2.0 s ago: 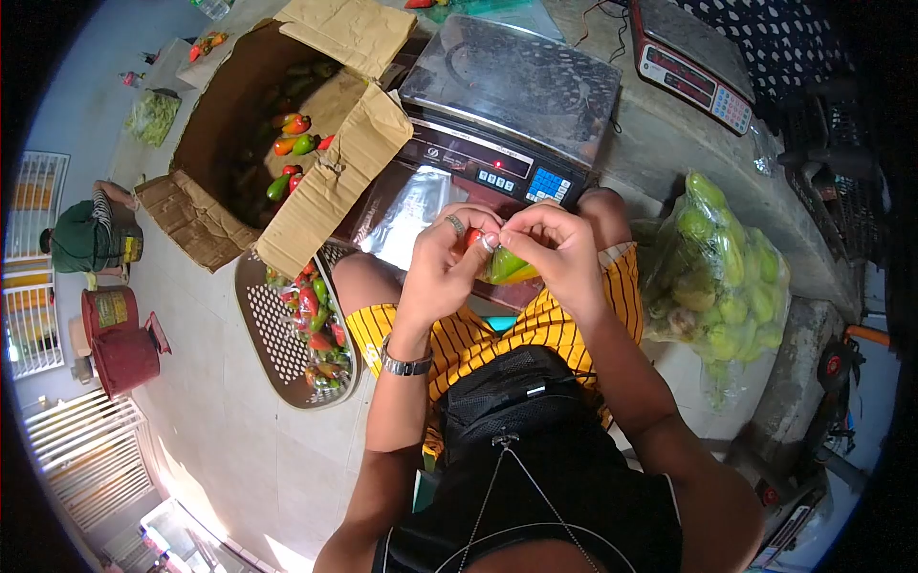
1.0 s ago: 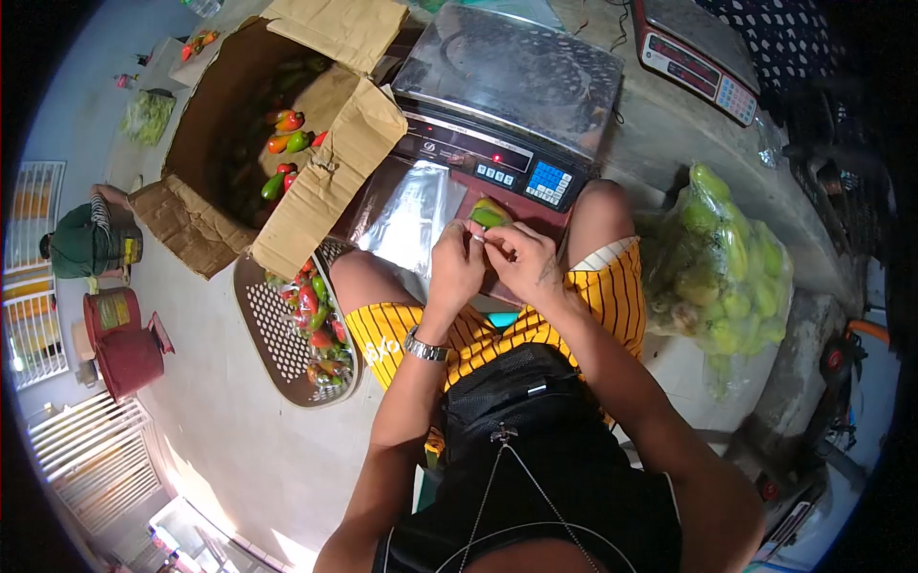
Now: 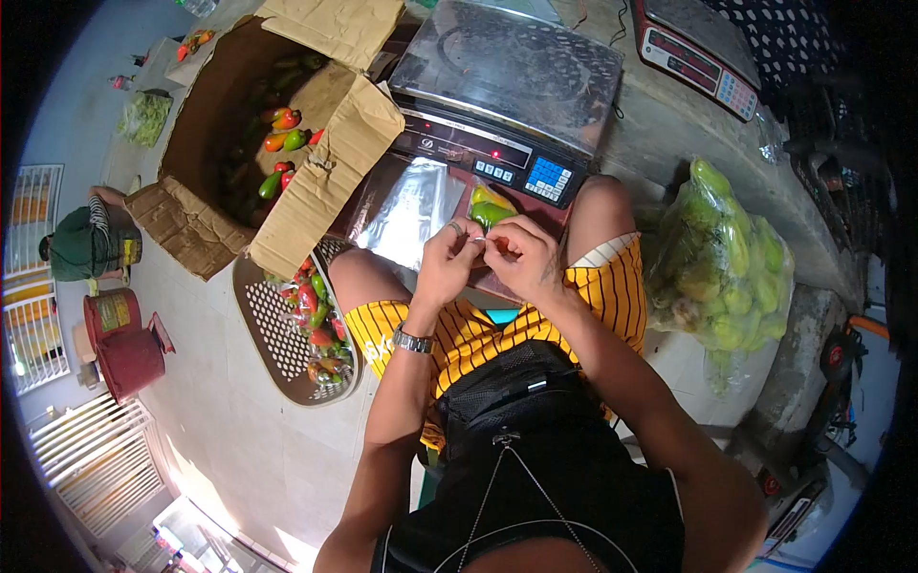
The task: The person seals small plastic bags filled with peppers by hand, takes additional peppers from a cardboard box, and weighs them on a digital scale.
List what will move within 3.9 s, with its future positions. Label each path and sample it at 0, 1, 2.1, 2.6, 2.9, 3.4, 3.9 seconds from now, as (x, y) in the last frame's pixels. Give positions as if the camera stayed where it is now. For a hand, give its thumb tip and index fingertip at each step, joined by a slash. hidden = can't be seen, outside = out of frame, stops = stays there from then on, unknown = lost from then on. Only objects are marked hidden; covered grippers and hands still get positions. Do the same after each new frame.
small plastic bag of peppers: (492, 211) (483, 216) (499, 241) (495, 263) (485, 256) (460, 282) (297, 298)
left hand: (478, 241)/(479, 239) (468, 228)/(475, 236) (477, 233)/(478, 225) (488, 240)/(483, 228) (485, 239)/(478, 222) (452, 264)/(453, 250) (281, 320)/(287, 315)
right hand: (492, 246)/(494, 236) (496, 250)/(473, 231) (484, 226)/(493, 233) (478, 226)/(495, 227) (478, 219)/(489, 236) (440, 245)/(454, 260) (488, 250)/(496, 262)

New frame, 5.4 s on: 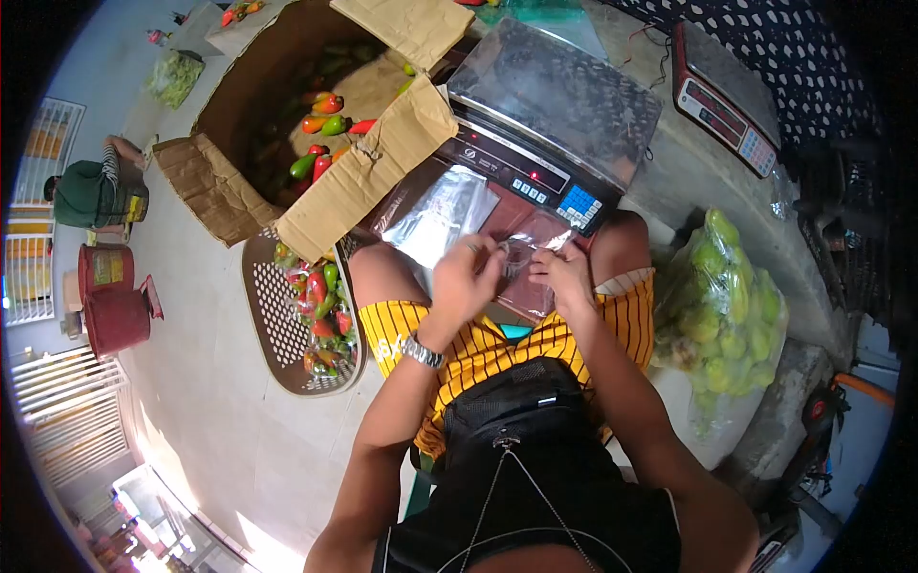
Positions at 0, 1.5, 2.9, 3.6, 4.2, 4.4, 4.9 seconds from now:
empty clear plastic bag: (528, 258) (553, 258) (551, 280) (544, 281) (540, 285) (536, 288) (535, 290)
left hand: (499, 263)/(489, 247) (560, 269)/(548, 245) (504, 262)/(500, 207) (516, 240)/(510, 249) (527, 246)/(523, 258) (513, 255)/(506, 258) (518, 254)/(519, 253)
right hand: (537, 250)/(538, 248) (610, 246)/(615, 247) (592, 233)/(596, 231) (567, 228)/(569, 226) (558, 223)/(564, 224) (556, 227)/(562, 226) (544, 231)/(550, 220)

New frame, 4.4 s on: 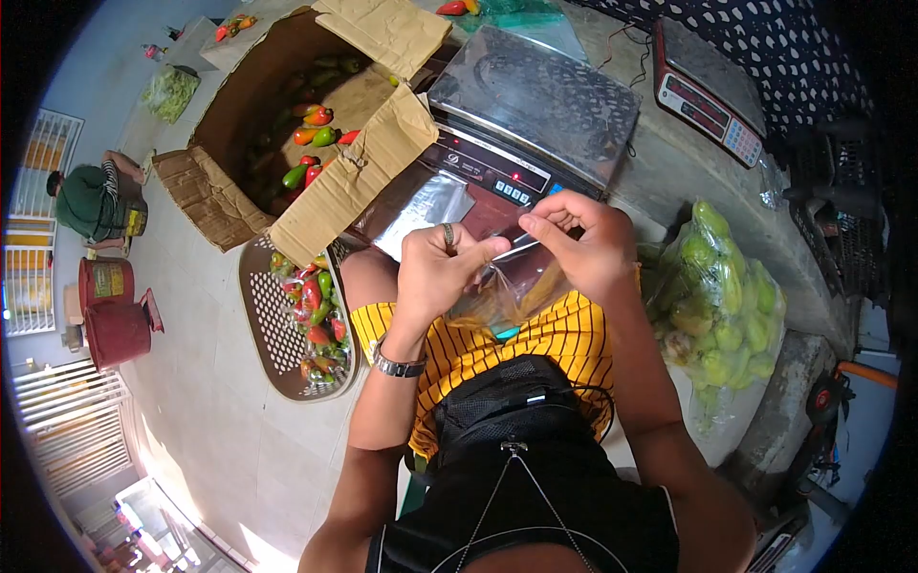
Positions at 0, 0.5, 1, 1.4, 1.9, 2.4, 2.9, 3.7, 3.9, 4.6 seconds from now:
empty clear plastic bag: (514, 281) (512, 283) (510, 274) (506, 266) (494, 265) (493, 261) (505, 264) (493, 241) (499, 234) (506, 245)
left hand: (491, 250)/(485, 254) (496, 249)/(497, 249) (494, 244)/(472, 252) (496, 267)/(486, 270) (476, 250)/(460, 255) (469, 238)/(470, 237) (481, 261)/(484, 264) (486, 253)/(479, 246) (495, 253)/(492, 236) (484, 263)/(503, 250)
right hand: (528, 219)/(535, 218) (517, 223)/(524, 213) (529, 222)/(544, 218) (510, 256)/(518, 259) (515, 255)/(532, 257) (510, 257)/(521, 245) (509, 265)/(512, 251) (505, 248)/(509, 224) (501, 248)/(499, 233) (520, 242)/(529, 234)

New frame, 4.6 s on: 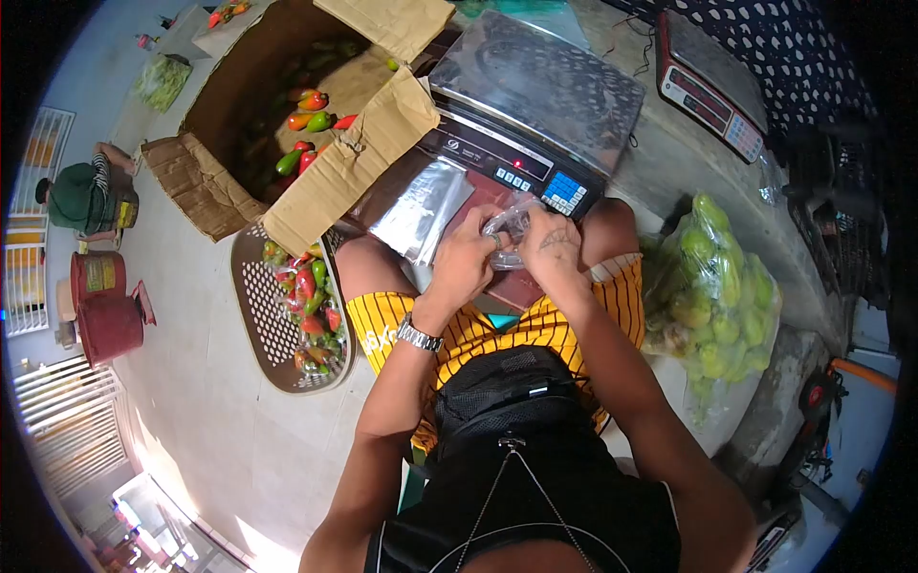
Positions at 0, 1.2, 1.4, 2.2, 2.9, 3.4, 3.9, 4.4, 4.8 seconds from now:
empty clear plastic bag: (508, 233) (451, 223) (447, 223) (445, 239) (457, 226) (455, 224) (457, 229) (453, 227) (454, 236)
light green pepper: (320, 122) (320, 122) (320, 122) (416, 84) (534, 59) (537, 81) (529, 84) stops
red-orange pepper: (313, 102) (313, 102) (313, 102) (409, 64) (535, 41) (538, 66) (534, 70) (544, 74) (544, 74)
orange pepper: (300, 120) (300, 120) (300, 120) (303, 115) hidden hidden hidden (569, 73) (569, 73)
left hand: (485, 252)/(505, 238) (448, 237)/(432, 215) (443, 239)/(431, 214) (447, 245)/(438, 233) (449, 241)/(437, 224) (446, 237)/(435, 232) (442, 243)/(436, 225) (447, 239)/(434, 228) (448, 240)/(436, 233)
right hand: (522, 231)/(530, 222) (413, 163)/(416, 138) (334, 116)/(318, 92) (322, 132)/(296, 112) (525, 73)/(523, 29) (510, 92)/(531, 45) (508, 88)/(525, 44) (304, 165)/(270, 155) (314, 180)/(286, 156)

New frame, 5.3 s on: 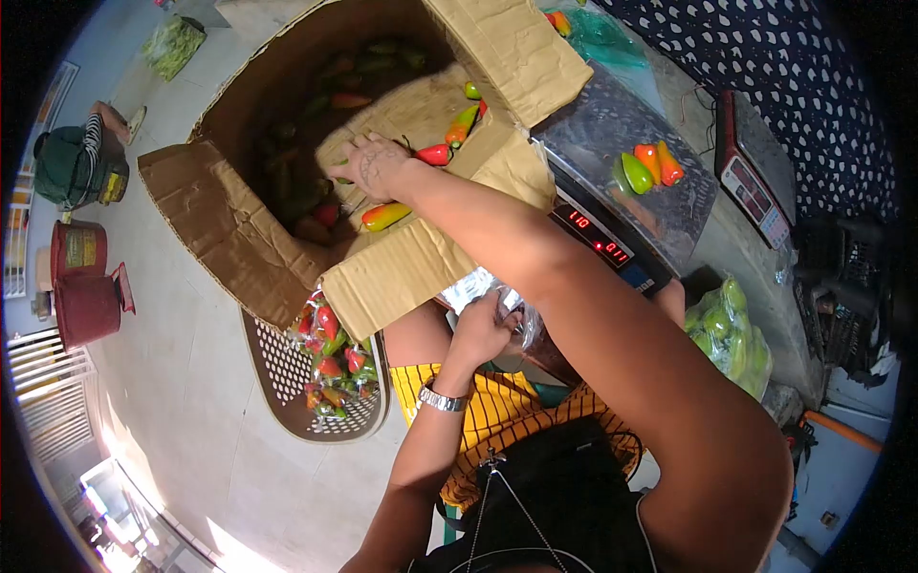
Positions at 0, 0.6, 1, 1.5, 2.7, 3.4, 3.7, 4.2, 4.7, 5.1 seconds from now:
dark green pepper: (345, 202) (355, 210) (357, 212) (361, 214) (701, 207) (703, 211) (703, 212) (705, 215) (690, 207) (687, 214)
long yellow-green pepper: (384, 216) (368, 218) (358, 219) hidden hidden (665, 200) (674, 203) (670, 209) (671, 217) (671, 217)
red pepper: hidden hidden hidden (393, 220) hidden hidden hidden (657, 226) stops
red pepper: (372, 179) (392, 150) stops
right hand: (361, 184)/(330, 170) (374, 237)/(350, 200) (374, 231)/(355, 194) (386, 253)/(346, 232) (688, 201)/(708, 186) (654, 203)/(672, 176) (664, 202)/(686, 181) (692, 198)/(717, 188) (677, 199)/(692, 192) (688, 196)/(700, 195)

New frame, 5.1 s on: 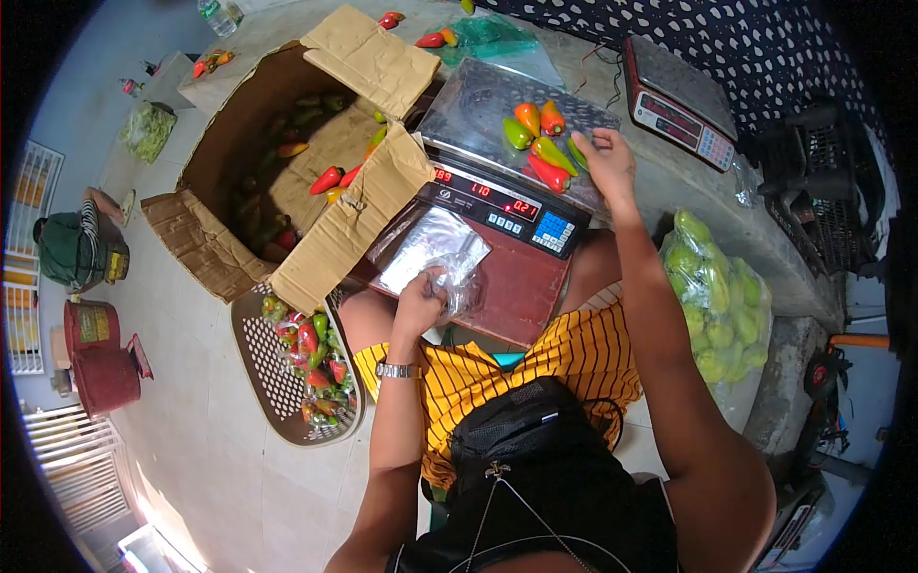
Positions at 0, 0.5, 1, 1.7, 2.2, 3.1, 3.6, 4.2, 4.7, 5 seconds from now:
dark green pepper: (579, 152) (580, 151) (580, 151) (580, 151) (580, 151) (580, 151) (580, 151) (585, 145) (631, 162) (423, 138)
red pepper: (548, 172) (548, 172) (548, 172) (472, 215) (309, 205) (309, 230) stops
green-orange pepper: hidden hidden hidden hidden hidden (336, 121) (494, 140) stops
right hand: (574, 136)/(596, 133) (587, 134)/(604, 133) (500, 288)/(520, 256) (482, 217)/(481, 222) (316, 211)/(326, 193) (322, 130)/(341, 114) (495, 151)/(500, 130) (567, 135)/(590, 124) (631, 146)/(631, 141) (394, 132)/(400, 136)

